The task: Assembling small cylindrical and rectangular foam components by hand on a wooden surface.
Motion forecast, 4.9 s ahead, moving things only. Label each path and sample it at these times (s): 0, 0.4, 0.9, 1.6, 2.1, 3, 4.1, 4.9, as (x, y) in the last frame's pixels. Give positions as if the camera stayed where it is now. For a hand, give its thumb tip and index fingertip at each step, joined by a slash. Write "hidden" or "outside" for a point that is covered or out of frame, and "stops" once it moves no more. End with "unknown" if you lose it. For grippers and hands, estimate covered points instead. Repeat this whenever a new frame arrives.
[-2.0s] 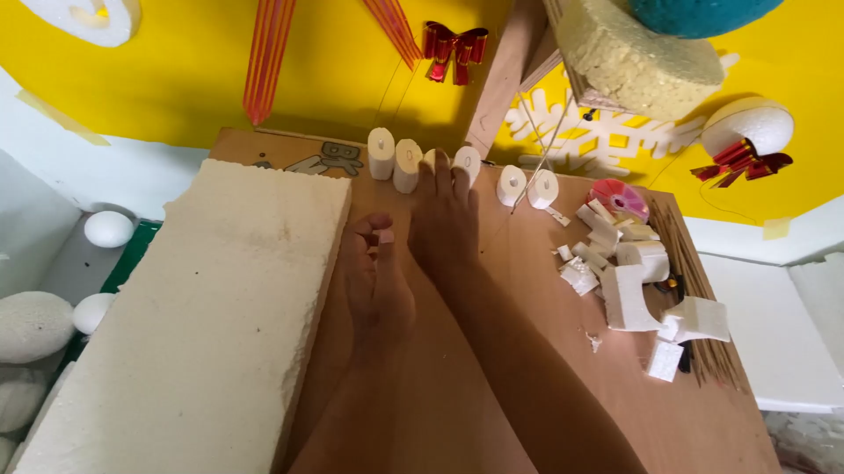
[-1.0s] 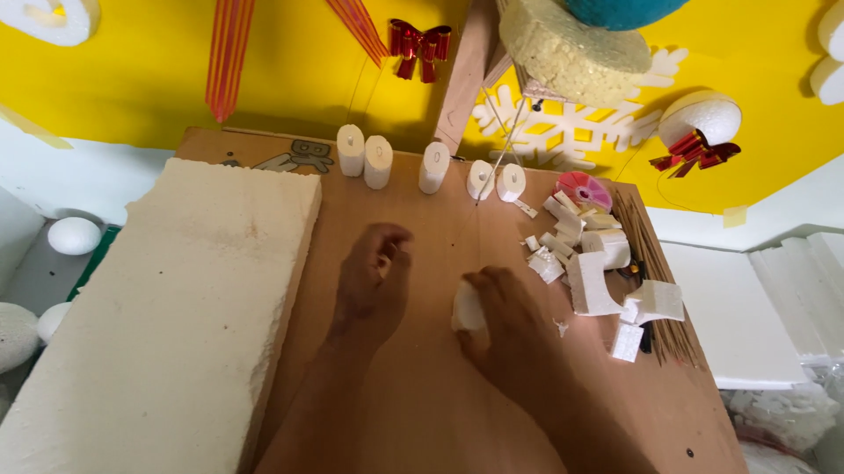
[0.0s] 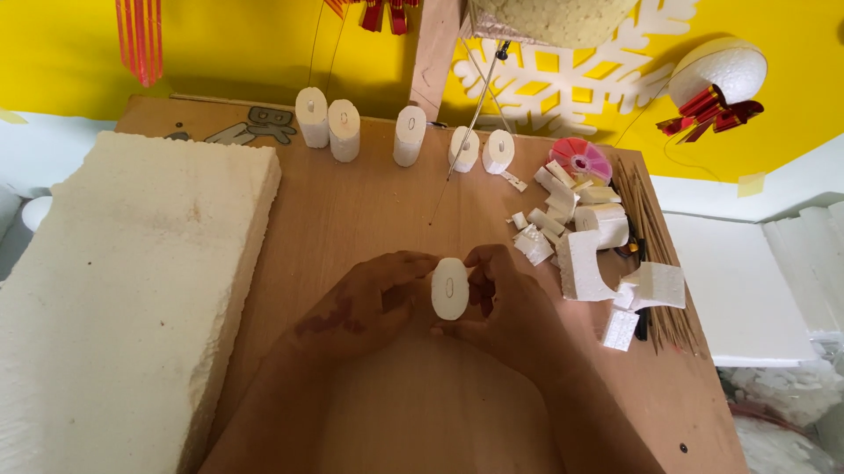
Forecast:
white oval foam cylinder: (450, 290) (438, 277) (438, 268) (438, 251) (438, 245) (439, 239) stops
left hand: (429, 296)/(450, 266) (431, 306)/(441, 246) (431, 300)/(430, 240) (425, 277)/(421, 236) (421, 269)/(419, 235) (422, 264)/(416, 230) stops
right hand: (441, 325)/(466, 269) (436, 315)/(460, 255) (440, 308)/(457, 243) (443, 283)/(457, 239) (445, 275)/(459, 239) (446, 272)/(459, 233) stops

